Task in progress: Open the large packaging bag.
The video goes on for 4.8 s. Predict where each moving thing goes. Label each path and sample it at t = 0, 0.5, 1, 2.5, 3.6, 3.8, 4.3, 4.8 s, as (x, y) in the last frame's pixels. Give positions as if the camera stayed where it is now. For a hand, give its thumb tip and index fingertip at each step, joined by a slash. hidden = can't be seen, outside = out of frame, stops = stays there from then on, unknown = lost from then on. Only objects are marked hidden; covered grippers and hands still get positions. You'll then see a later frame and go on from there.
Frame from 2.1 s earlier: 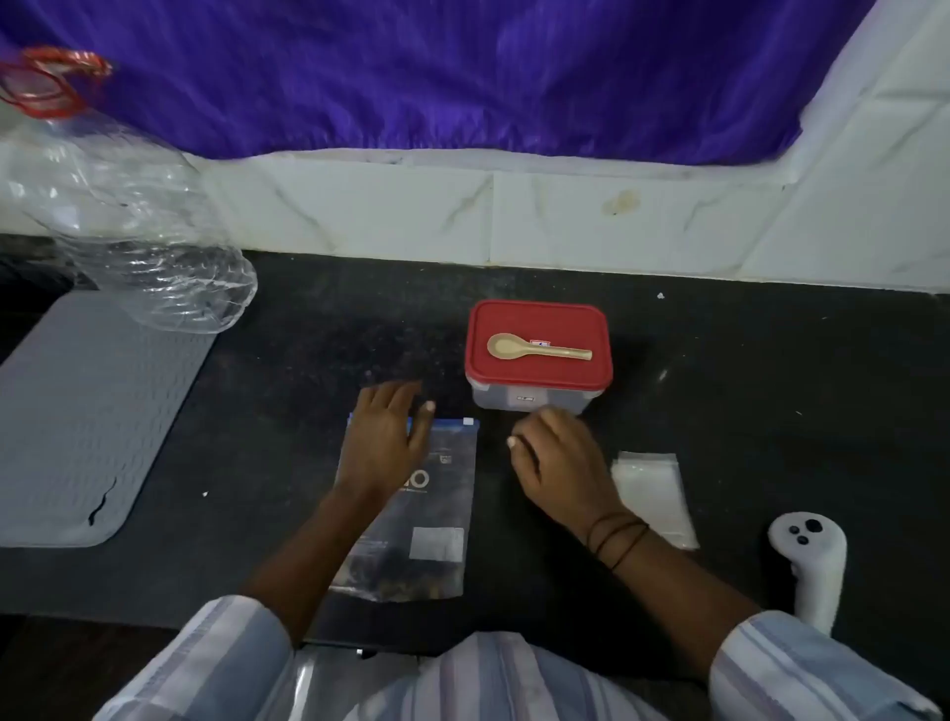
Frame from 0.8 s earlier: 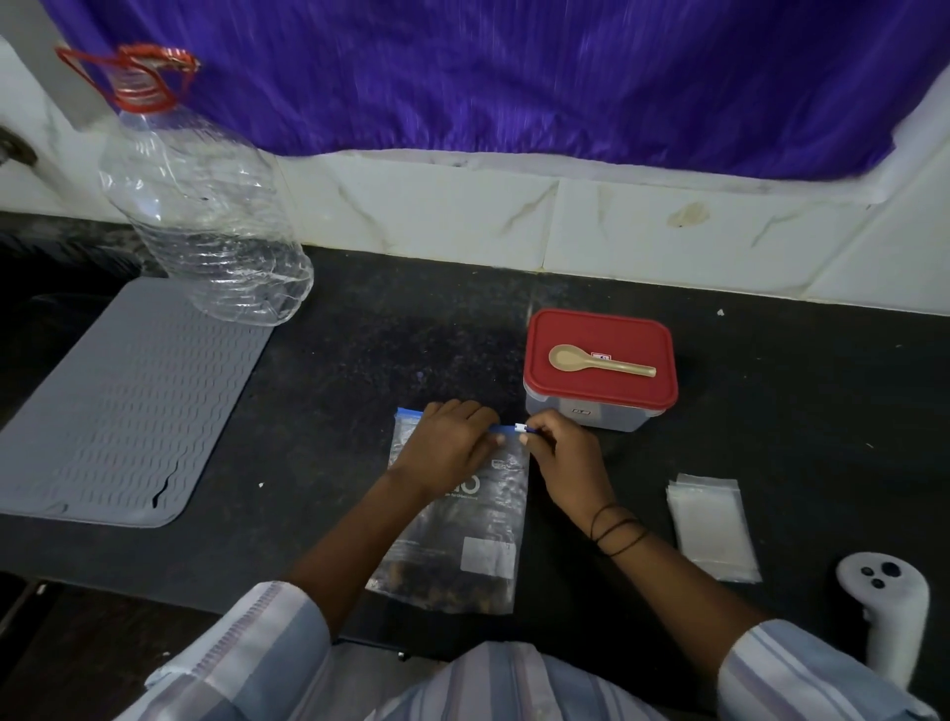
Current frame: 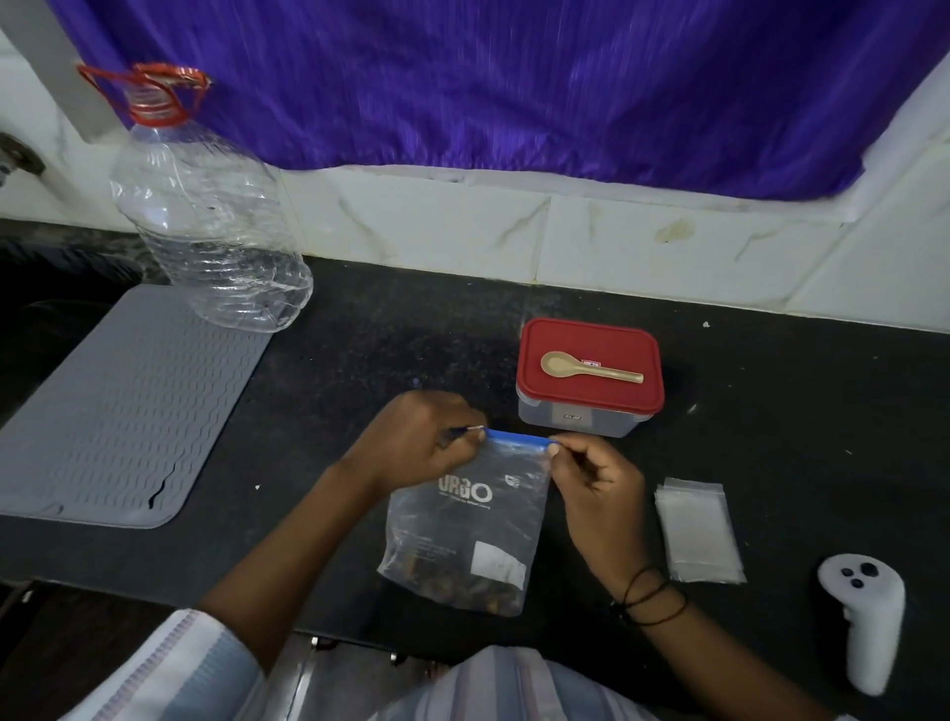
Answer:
large clear zip bag with blue slider strip: (468, 520) (488, 517) (478, 514) (484, 489) (489, 518) (490, 499) (487, 510) (499, 512)
left hand: (478, 429)/(473, 440) (408, 442)/(421, 451) (482, 443)/(491, 452) (446, 455)/(468, 450) (484, 463)/(500, 472) (453, 457)/(475, 460) (475, 477)/(462, 459) (475, 487)/(466, 491)
right hand: (552, 452)/(546, 444) (576, 447)/(572, 435) (557, 417)/(550, 413) (527, 452)/(509, 438) (493, 480)/(491, 472) (531, 476)/(519, 468) (502, 477)/(509, 472) (529, 472)/(523, 461)

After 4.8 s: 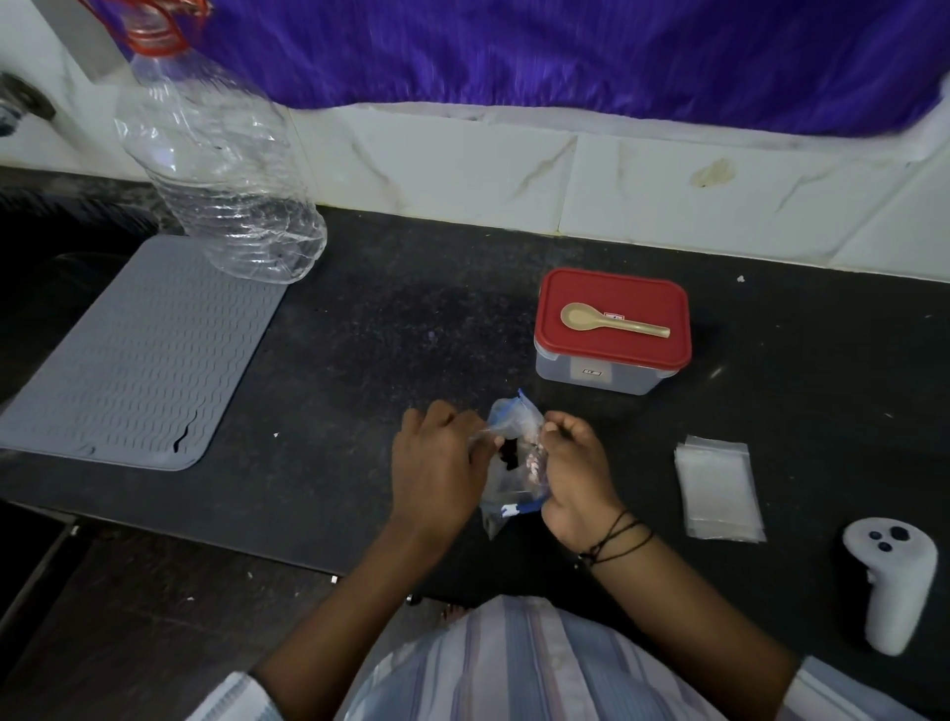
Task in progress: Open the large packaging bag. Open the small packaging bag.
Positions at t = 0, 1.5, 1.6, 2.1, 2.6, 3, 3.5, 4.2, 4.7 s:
large clear zip bag with blue slider strip: (514, 464) (497, 470) (501, 468) (501, 465) (514, 468) (509, 470) (510, 465) (516, 468) (485, 450)
left hand: (490, 438)/(480, 442) (479, 424)/(496, 434) (488, 423)/(495, 429) (487, 421)/(470, 408) (498, 462)/(503, 420) (484, 469)/(490, 412) (488, 471)/(493, 420) (494, 461)/(494, 427) (683, 459)/(680, 451)
right hand: (545, 425)/(539, 414) (503, 446)/(525, 420) (522, 444)/(522, 429) (518, 452)/(518, 416) (510, 482)/(515, 417) (517, 495)/(522, 412) (527, 477)/(523, 438) (547, 459)/(543, 443) (712, 475)/(717, 469)

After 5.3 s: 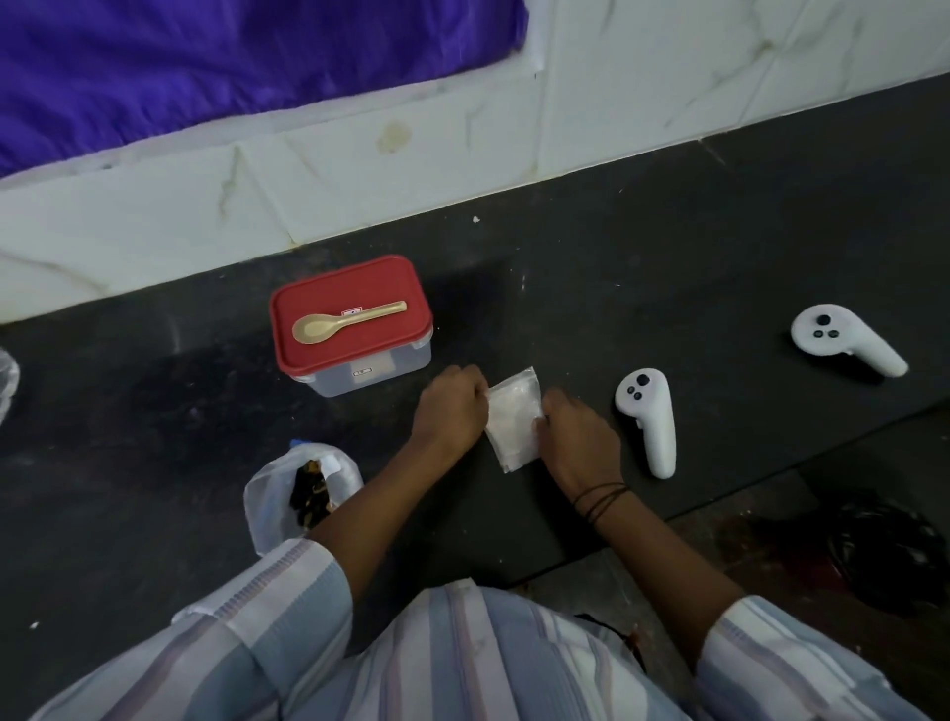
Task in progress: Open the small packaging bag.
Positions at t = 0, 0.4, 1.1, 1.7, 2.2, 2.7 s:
small clear zip bag: (515, 419) (514, 412) (421, 403) (395, 426) (386, 426) (393, 447)
left hand: (473, 390)/(483, 397) (491, 385)/(496, 397) (410, 406)/(422, 420) (392, 416)/(397, 430) (368, 426)/(368, 440) (383, 425)/(360, 446)
right hand: (547, 416)/(550, 416) (503, 374)/(512, 398) (418, 425)/(421, 439) (397, 434)/(391, 447) (420, 412)/(422, 426) (390, 421)/(422, 421)

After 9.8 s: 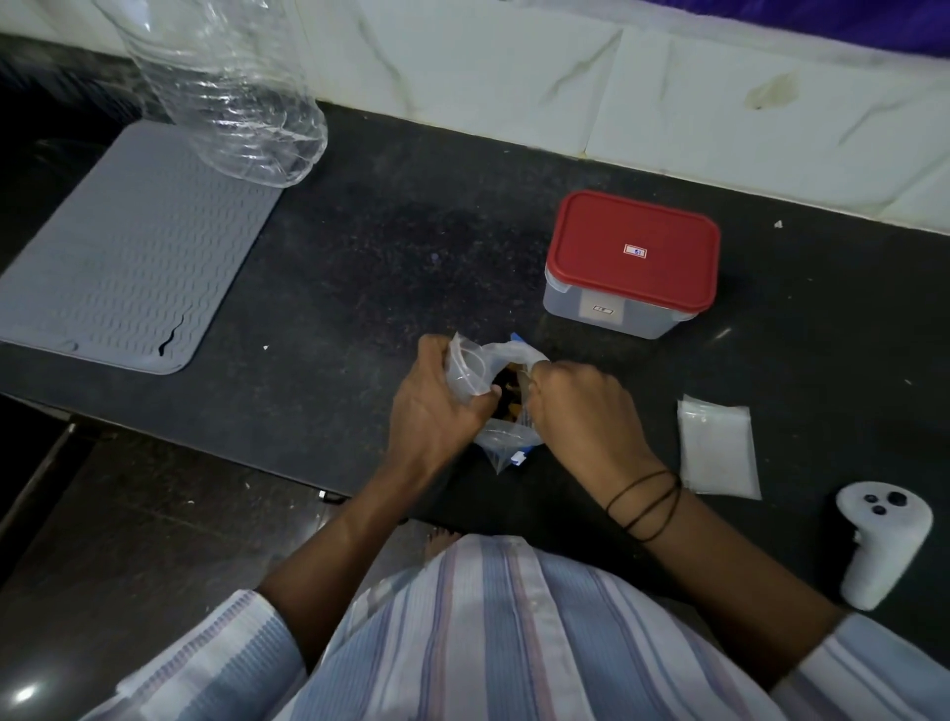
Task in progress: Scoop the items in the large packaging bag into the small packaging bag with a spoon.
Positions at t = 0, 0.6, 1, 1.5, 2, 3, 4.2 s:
small clear zip bag: (466, 370) (465, 375) (469, 368) (463, 362) (482, 365) (444, 364) (449, 362)
small wooden spoon: (521, 387) (533, 393) (531, 393) (549, 392) (552, 359) (521, 395) (536, 391)
left hand: (496, 387)/(460, 355) (490, 395)/(466, 364) (493, 378)/(467, 361) (496, 370)/(465, 349) (515, 372)/(483, 339) (483, 369)/(439, 351) (482, 382)/(461, 356)
right hand: (532, 382)/(539, 389) (558, 390)/(544, 405) (543, 391)/(546, 404) (574, 396)/(559, 405) (600, 358)/(581, 377) (535, 383)/(546, 401) (559, 398)/(552, 414)

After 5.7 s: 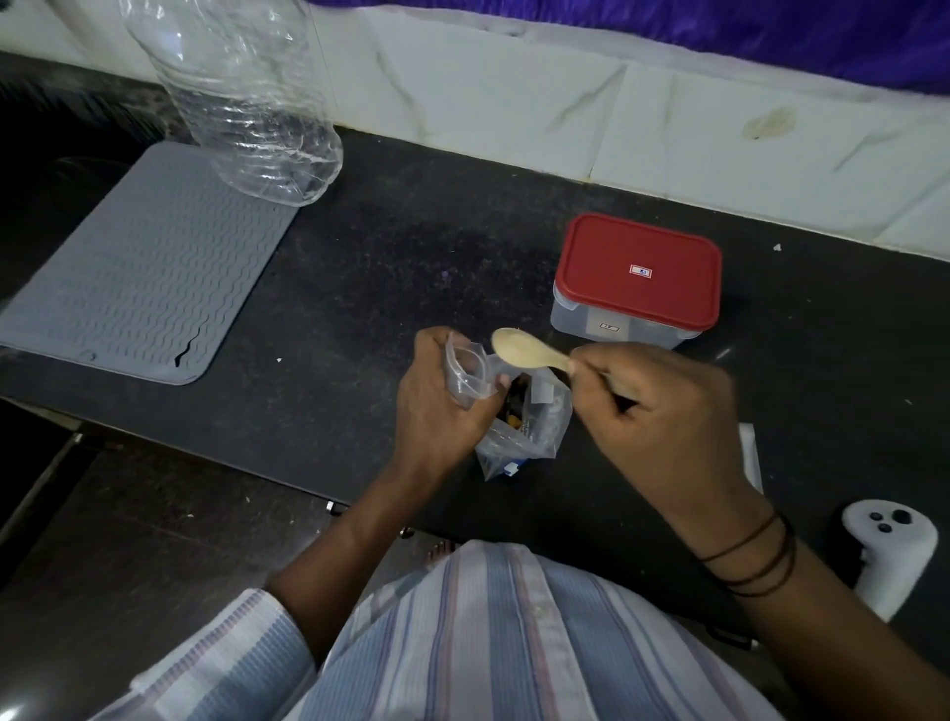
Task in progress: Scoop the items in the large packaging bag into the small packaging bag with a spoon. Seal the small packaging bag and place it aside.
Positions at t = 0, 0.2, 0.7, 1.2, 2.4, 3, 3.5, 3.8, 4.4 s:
small clear zip bag: (469, 372) (460, 372) (460, 374) (468, 373) (504, 376) (474, 364) (482, 354) (507, 352) (525, 357)
small wooden spoon: (546, 357) (568, 400) (532, 405) (540, 406) (533, 381) (573, 357) (544, 406) stops
left hand: (507, 374)/(465, 350) (497, 376)/(457, 356) (488, 399)/(471, 374) (492, 393)/(474, 369) (530, 385)/(503, 354) (514, 371)/(469, 339) (527, 361)/(476, 325) (541, 362)/(501, 318) (549, 361)/(518, 316)
right hand: (585, 356)/(581, 369) (579, 395)/(581, 403) (546, 394)/(551, 409) (563, 400)/(556, 421) (547, 375)/(551, 394) (618, 365)/(605, 360) (549, 389)/(545, 360) (514, 388)/(508, 361) (566, 350)/(563, 323)

